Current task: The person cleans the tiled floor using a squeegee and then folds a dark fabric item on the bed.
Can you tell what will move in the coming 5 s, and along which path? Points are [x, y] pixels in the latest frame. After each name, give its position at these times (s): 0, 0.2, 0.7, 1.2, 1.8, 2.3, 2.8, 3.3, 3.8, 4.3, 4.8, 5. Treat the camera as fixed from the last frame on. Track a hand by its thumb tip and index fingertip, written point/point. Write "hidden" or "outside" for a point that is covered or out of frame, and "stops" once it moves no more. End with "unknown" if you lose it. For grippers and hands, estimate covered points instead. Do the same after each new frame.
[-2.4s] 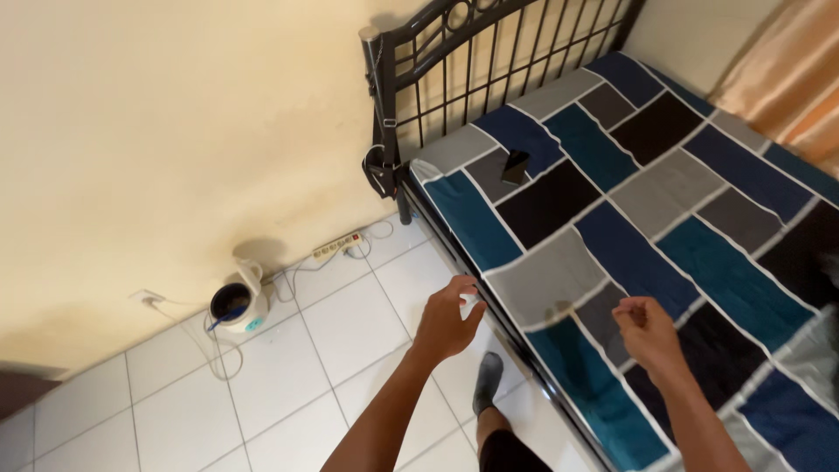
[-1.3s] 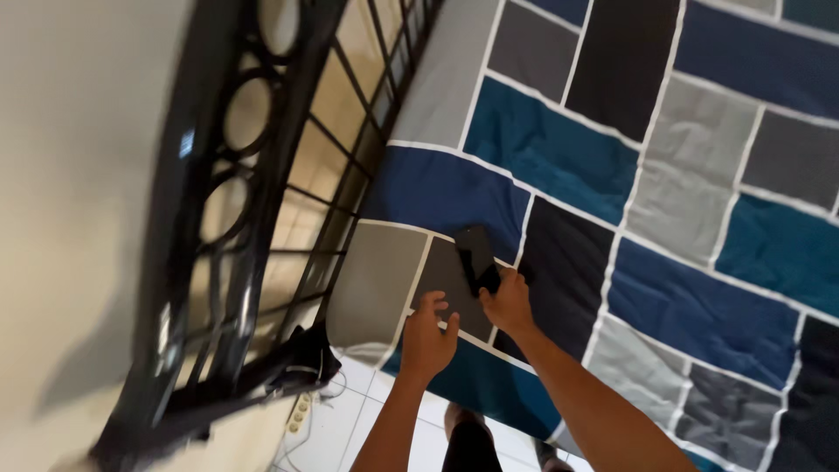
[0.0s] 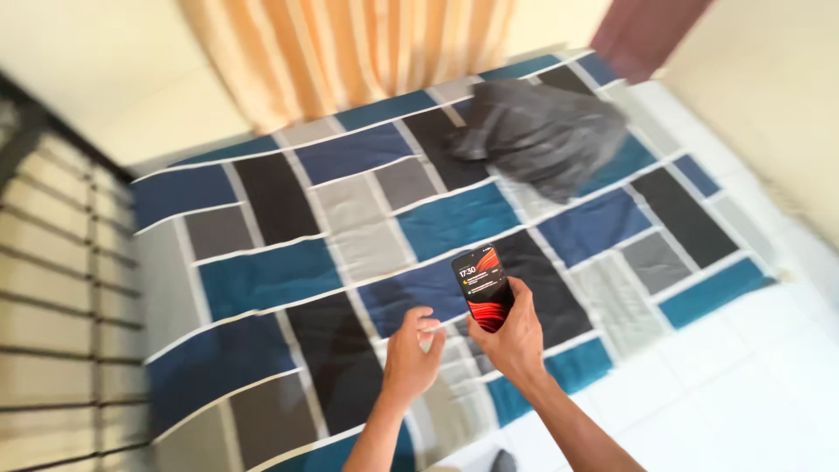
black smartphone: [484, 287] [676, 302] outside [782, 192] [694, 197] [689, 200] [682, 208] [682, 208] hidden hidden hidden hidden
dark gray patterned pillow: [540, 135] [540, 135] [540, 135] [540, 135] [549, 122] [526, 135] [559, 185] [547, 307] [462, 408] [430, 321] [380, 300] [374, 295]
left hand: [444, 334]/[430, 312] [571, 324]/[554, 301] [681, 279]/[669, 259] [683, 191]/[671, 178] [627, 128]/[594, 142] [578, 136]/[565, 149] [585, 177]/[578, 191] [593, 313]/[592, 334] [535, 390]/[529, 401] [420, 284]/[411, 286] [372, 288]/[339, 262] [367, 286]/[332, 259]
right hand: [469, 316]/[508, 279] [610, 326]/[658, 292] [767, 298]/[823, 280] [747, 223]/[785, 213] [684, 210]/[702, 208] [691, 200]/[706, 194] [656, 162]/[658, 164] [586, 281]/[576, 305] [519, 352]/[509, 312] [455, 223]/[456, 206] [394, 261]/[386, 233] [366, 265]/[366, 237]

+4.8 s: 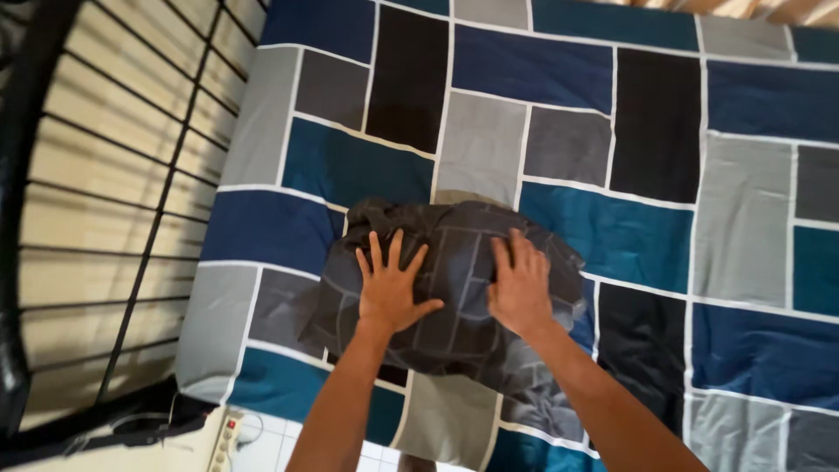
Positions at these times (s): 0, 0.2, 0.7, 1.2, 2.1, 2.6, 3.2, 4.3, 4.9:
dark gray patterned pillow: [448, 295] [441, 265] [421, 216] [422, 203] [446, 224] outside [492, 77] outside [179, 392]
left hand: [441, 306]/[422, 246] [438, 293]/[419, 229] [434, 259]/[411, 213] [436, 233]/[413, 191] [422, 227]/[422, 204] [466, 24]/outside [464, 97]/[461, 101] outside [161, 335]/[173, 311]
right hand: [490, 282]/[504, 239] [454, 264]/[476, 226] [446, 252]/[468, 226] [446, 232]/[465, 200] [487, 234]/[493, 218] [583, 27]/outside [547, 153]/[553, 146] outside [315, 390]/[339, 347]

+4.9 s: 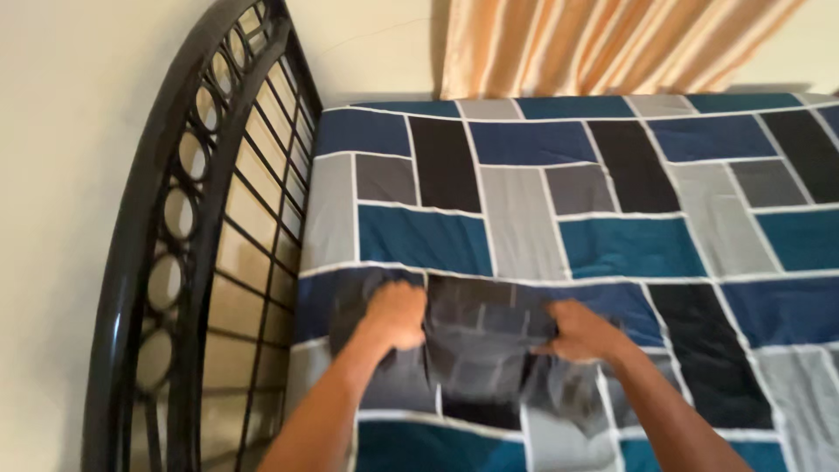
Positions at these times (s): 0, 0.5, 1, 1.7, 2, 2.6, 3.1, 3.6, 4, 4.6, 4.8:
dark gray patterned pillow: [472, 351] [384, 140] [394, 181] outside outside [654, 451] [638, 366] [739, 154] [742, 116] [751, 163] [749, 192]
left hand: [412, 333]/[412, 316] [348, 137]/[352, 121] [374, 192]/[374, 195] outside outside [595, 450]/[592, 444] [620, 347]/[614, 343] [694, 154]/[702, 134] [725, 109]/[727, 95] [731, 184]/[730, 172] [741, 214]/[735, 206]
right hand: [538, 352]/[538, 320] [436, 169]/[432, 141] [449, 221]/[445, 206] outside outside outside/[728, 450] [722, 385]/[705, 363] [798, 182]/[795, 151] [797, 144]/[797, 125] [791, 214]/[785, 201] [804, 251]/[783, 236]

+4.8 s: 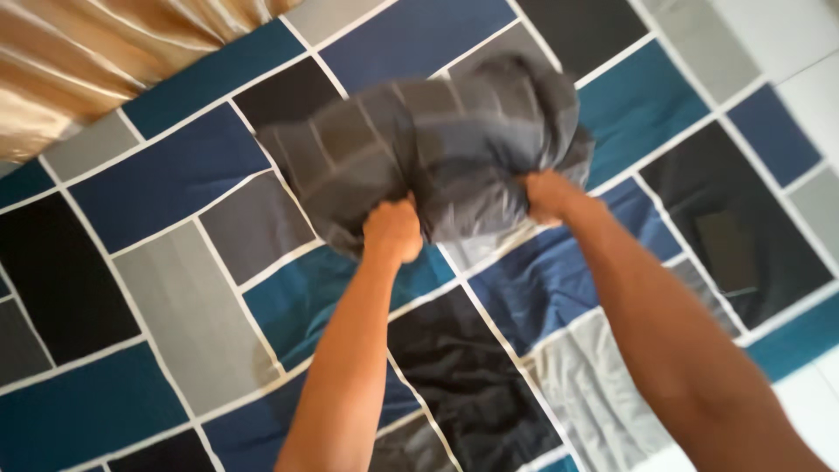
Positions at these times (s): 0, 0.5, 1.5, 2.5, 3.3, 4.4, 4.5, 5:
dark gray patterned pillow: [430, 157] outside outside outside outside outside outside outside
left hand: [409, 222]/[408, 202] outside outside outside outside outside outside outside
right hand: [537, 209]/[513, 188] outside outside outside outside outside outside outside

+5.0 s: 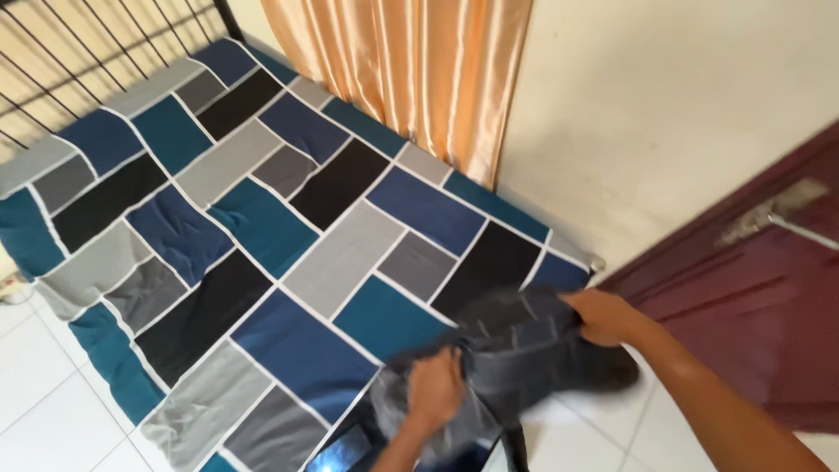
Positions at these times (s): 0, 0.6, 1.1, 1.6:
dark gray patterned pillow: [505, 367] [492, 181] [595, 309] [439, 178]
left hand: [458, 353]/[453, 365] [485, 213]/[479, 220] [572, 305]/[571, 317] [336, 185]/[333, 194]
right hand: [578, 326]/[557, 298] [547, 181]/[535, 162] [671, 303]/[646, 296] [498, 123]/[492, 117]

